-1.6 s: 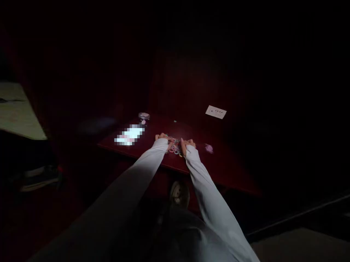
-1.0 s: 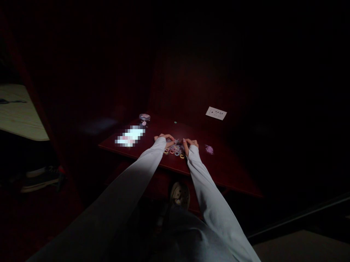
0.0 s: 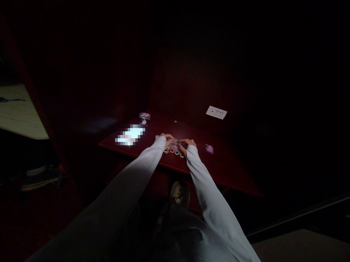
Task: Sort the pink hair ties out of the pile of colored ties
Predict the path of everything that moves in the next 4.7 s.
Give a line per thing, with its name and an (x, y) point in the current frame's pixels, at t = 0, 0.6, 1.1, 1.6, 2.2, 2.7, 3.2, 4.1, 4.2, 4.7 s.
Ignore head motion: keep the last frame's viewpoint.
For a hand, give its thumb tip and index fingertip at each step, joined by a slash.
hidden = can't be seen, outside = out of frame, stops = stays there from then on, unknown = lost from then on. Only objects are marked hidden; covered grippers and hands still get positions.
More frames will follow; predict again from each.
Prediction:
pink hair tie: hidden hidden (177, 144) (176, 143) (179, 142) (179, 143) (178, 141) (179, 140) (180, 141) (199, 142)
right hand: (179, 144)/(177, 143) (178, 146)/(177, 144) (177, 144)/(177, 145) (175, 144)/(176, 144) (177, 142)/(177, 144) (177, 143)/(177, 145) (178, 142)/(177, 145) (180, 139)/(179, 142) (181, 139)/(179, 142) (200, 140)/(199, 143)

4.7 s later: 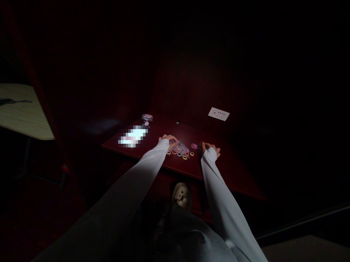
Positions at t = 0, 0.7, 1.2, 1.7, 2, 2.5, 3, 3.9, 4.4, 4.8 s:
left hand: (176, 143)/(176, 143) (174, 138)/(173, 142) (174, 137)/(173, 142) (175, 135)/(175, 139) (174, 133)/(173, 137) (172, 131)/(173, 133) (172, 149)/(175, 145) (172, 139)/(174, 139) (172, 137)/(174, 138) (177, 141)/(180, 142)
right hand: (202, 141)/(201, 144) (204, 138)/(201, 143) (186, 139)/(188, 149) (182, 139)/(183, 145) (184, 137)/(184, 143) (183, 141)/(182, 144) (180, 145)/(180, 143) (181, 145)/(181, 146) (186, 143)/(184, 146) (181, 148)/(181, 148)

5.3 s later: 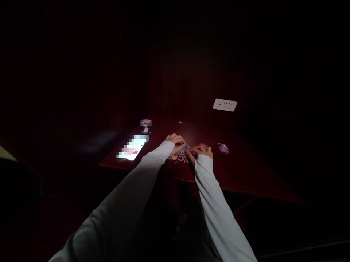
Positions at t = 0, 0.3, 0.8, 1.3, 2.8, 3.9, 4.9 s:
pink hair tie: (186, 149) (186, 143) (185, 143) (186, 142) (197, 142) hidden hidden
left hand: (183, 145)/(184, 146) (183, 142)/(183, 146) (182, 143)/(182, 146) (182, 143)/(182, 146) (181, 143)/(181, 147) (173, 131)/(174, 141) (169, 126)/(173, 140)
right hand: (188, 149)/(186, 151) (186, 142)/(186, 145) (187, 141)/(186, 144) (187, 141)/(187, 146) (200, 139)/(200, 144) (179, 152)/(177, 150) (172, 155)/(172, 156)

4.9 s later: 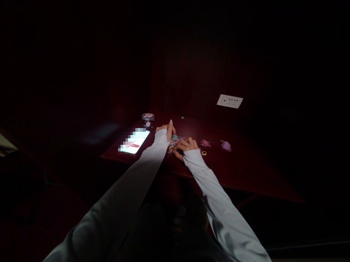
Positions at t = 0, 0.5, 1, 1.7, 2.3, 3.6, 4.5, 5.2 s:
pink hair tie: hidden (184, 141) (185, 140) (187, 141) (203, 142) hidden hidden hidden
left hand: (171, 121)/(175, 135) (181, 131)/(181, 142) (183, 138)/(183, 142) (184, 139)/(182, 144) (182, 137)/(183, 140) (186, 152)/(187, 149) (186, 148)/(184, 148) (187, 144)/(185, 145)
right hand: (173, 150)/(173, 151) (185, 141)/(184, 143) (187, 141)/(186, 141) (186, 143)/(186, 143) (208, 138)/(208, 141) (195, 147)/(192, 146) (194, 148)/(191, 147) (194, 145)/(190, 141)

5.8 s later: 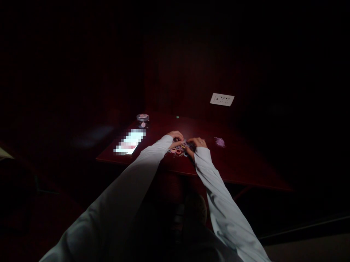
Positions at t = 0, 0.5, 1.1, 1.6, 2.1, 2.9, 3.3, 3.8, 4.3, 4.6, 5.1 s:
pink hair tie: (185, 142) (186, 143) (188, 143) (202, 141) (200, 141) hidden hidden hidden hidden hidden hidden
right hand: (186, 146)/(185, 142) (187, 144)/(186, 143) (188, 144)/(187, 145) (203, 140)/(203, 141) (201, 141)/(201, 141) (185, 143)/(183, 142) (183, 143)/(182, 139) (183, 145)/(180, 144) (186, 141)/(183, 140) (188, 140)/(186, 139) (189, 141)/(187, 140)

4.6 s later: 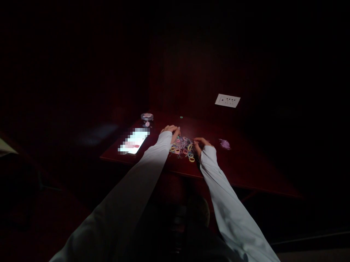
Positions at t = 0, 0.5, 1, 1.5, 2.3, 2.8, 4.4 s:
pink hair tie: hidden hidden hidden (188, 151) (193, 146) stops
left hand: (178, 127)/(179, 136) (178, 129)/(179, 136) (178, 129)/(179, 136) (179, 132)/(180, 138) (191, 152)/(189, 148) (191, 154)/(190, 147) (191, 147)/(189, 146)
right hand: (194, 141)/(192, 140) (195, 143)/(193, 141) (187, 149)/(188, 148) (188, 148)/(188, 150) (192, 142)/(192, 147) stops

